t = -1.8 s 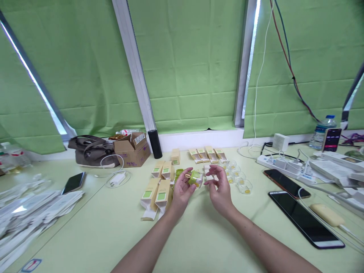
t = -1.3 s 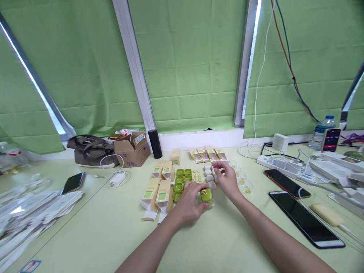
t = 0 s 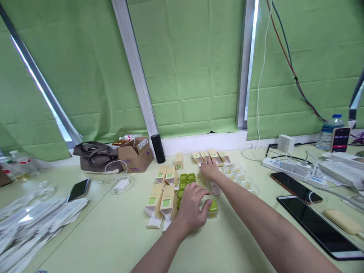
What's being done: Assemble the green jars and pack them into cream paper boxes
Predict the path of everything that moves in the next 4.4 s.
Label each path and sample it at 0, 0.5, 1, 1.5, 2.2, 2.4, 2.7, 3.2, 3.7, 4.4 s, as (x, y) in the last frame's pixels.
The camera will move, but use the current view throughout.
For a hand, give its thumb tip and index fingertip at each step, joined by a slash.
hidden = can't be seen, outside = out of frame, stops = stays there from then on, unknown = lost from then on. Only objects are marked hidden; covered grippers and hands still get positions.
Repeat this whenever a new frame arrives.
cream paper box: (197, 159) (196, 146) (189, 173) (200, 179) (206, 185) (214, 194) (211, 195) (213, 200) (204, 181) (206, 180)
left hand: (210, 200)/(212, 198) (192, 179)/(194, 174) (186, 177)/(197, 174) (196, 186)/(195, 176) (205, 195)/(201, 178) (202, 194)/(203, 184) (199, 194)/(202, 192) (200, 199)/(205, 195) (198, 188)/(189, 171) (199, 185)/(194, 174)
right hand: (201, 172)/(200, 168) (209, 172)/(197, 161) (212, 205)/(200, 208) (221, 187)/(217, 180) (215, 191)/(212, 175) (217, 195)/(213, 179) (223, 194)/(216, 189) (221, 197)/(220, 185) (216, 189)/(211, 184) (215, 189)/(209, 177)

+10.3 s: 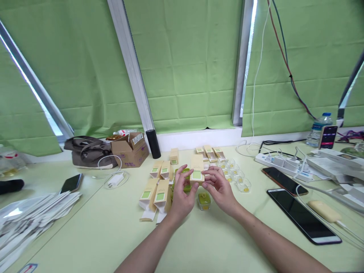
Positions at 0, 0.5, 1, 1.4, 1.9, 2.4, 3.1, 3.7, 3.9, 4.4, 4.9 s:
green-lidded clear jar with loop: (204, 201) (204, 201) (204, 201) (204, 201) (204, 201) (205, 200) (211, 176) (211, 176) (210, 176) (205, 180) (207, 179)
cream paper box: (197, 171) (193, 165) (189, 167) (190, 171) (191, 176) (186, 174) (196, 182) (205, 198) stops
left hand: (197, 183)/(194, 172) (194, 179)/(188, 164) (193, 177)/(189, 167) (190, 179)/(188, 168) (189, 179)/(181, 165) (185, 176)/(174, 165) (198, 187)/(194, 176) (206, 195)/(204, 189) (201, 187)/(202, 190) (198, 186)/(200, 180) (193, 188)/(198, 177)
right hand: (204, 183)/(202, 174) (203, 187)/(205, 165) (206, 191)/(201, 174) (204, 183)/(205, 170) (201, 187)/(201, 171) (207, 207)/(202, 196) (212, 179)/(211, 170) (213, 177)/(211, 168) (212, 178)/(210, 169) (207, 182)/(204, 173) (209, 179)/(208, 171)

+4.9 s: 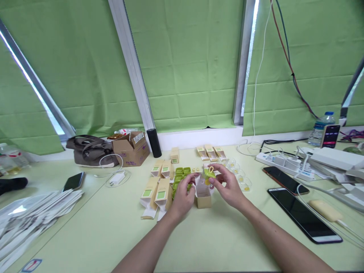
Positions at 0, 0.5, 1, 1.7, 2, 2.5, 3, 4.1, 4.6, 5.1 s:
green-lidded clear jar with loop: (208, 177) (207, 180) (202, 188) (202, 190) (202, 193) (203, 193) (203, 193) hidden hidden hidden
left hand: (194, 187)/(199, 176) (193, 190)/(198, 174) (193, 189)/(198, 174) (193, 190)/(198, 174) (192, 190)/(198, 174) (193, 190)/(198, 174) (195, 185)/(198, 175) (197, 187)/(194, 183) (197, 187)/(196, 181) (195, 190)/(197, 188)
right hand: (209, 177)/(209, 170) (208, 182)/(209, 177) (204, 192)/(203, 188) (205, 185)/(205, 187) (204, 188)/(204, 190) (206, 181)/(204, 182) (212, 182)/(210, 174) (207, 186)/(208, 177) (206, 187)/(206, 180) (211, 188)/(207, 187)

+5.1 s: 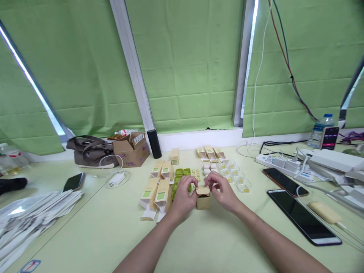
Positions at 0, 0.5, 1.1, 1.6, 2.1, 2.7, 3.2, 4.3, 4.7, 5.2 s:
cream paper box: (203, 199) (203, 199) (203, 199) (203, 198) (202, 197) (201, 194) (203, 194) (208, 194) (197, 160) (187, 155)
left hand: (194, 191)/(197, 189) (194, 189)/(196, 190) (197, 198)/(199, 199) (193, 199)/(199, 202) (189, 190)/(194, 191) (189, 189)/(196, 181) (189, 191)/(194, 194) (204, 200)/(213, 182) (193, 165)/(202, 156) (187, 160)/(190, 154)
right hand: (210, 190)/(206, 188) (209, 195)/(205, 194) (211, 196)/(209, 201) (212, 199)/(211, 202) (216, 193)/(208, 187) (211, 198)/(207, 185) (217, 190)/(209, 181) (223, 174)/(220, 168) (223, 173)/(220, 167) (207, 194)/(199, 189)

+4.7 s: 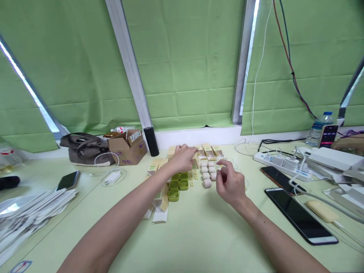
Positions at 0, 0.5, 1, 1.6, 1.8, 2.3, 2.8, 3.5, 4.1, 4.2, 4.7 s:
cream paper box: (194, 159) (184, 154) (181, 154) stops
green square jar lid: (173, 195) (173, 195) (173, 195) (173, 195) (173, 195) (173, 195) (173, 195) (175, 196) (201, 182) stops
left hand: (190, 164)/(199, 154) (185, 158)/(188, 152) (191, 166)/(189, 159) (190, 162)/(187, 152) (190, 162)/(186, 152) (191, 157)/(188, 147) (175, 172)/(176, 170) (173, 203)/(175, 204) (198, 186)/(200, 192) (200, 187)/(202, 190) (201, 187)/(198, 186)
right hand: (221, 172)/(217, 166) (204, 193)/(196, 189) (200, 204)/(191, 200) (199, 210)/(190, 206) (199, 212)/(189, 207) (201, 215)/(194, 212) (195, 210)/(194, 211) (200, 205)/(198, 209) (204, 191)/(202, 177) (203, 191)/(201, 177) (199, 189)/(202, 177)

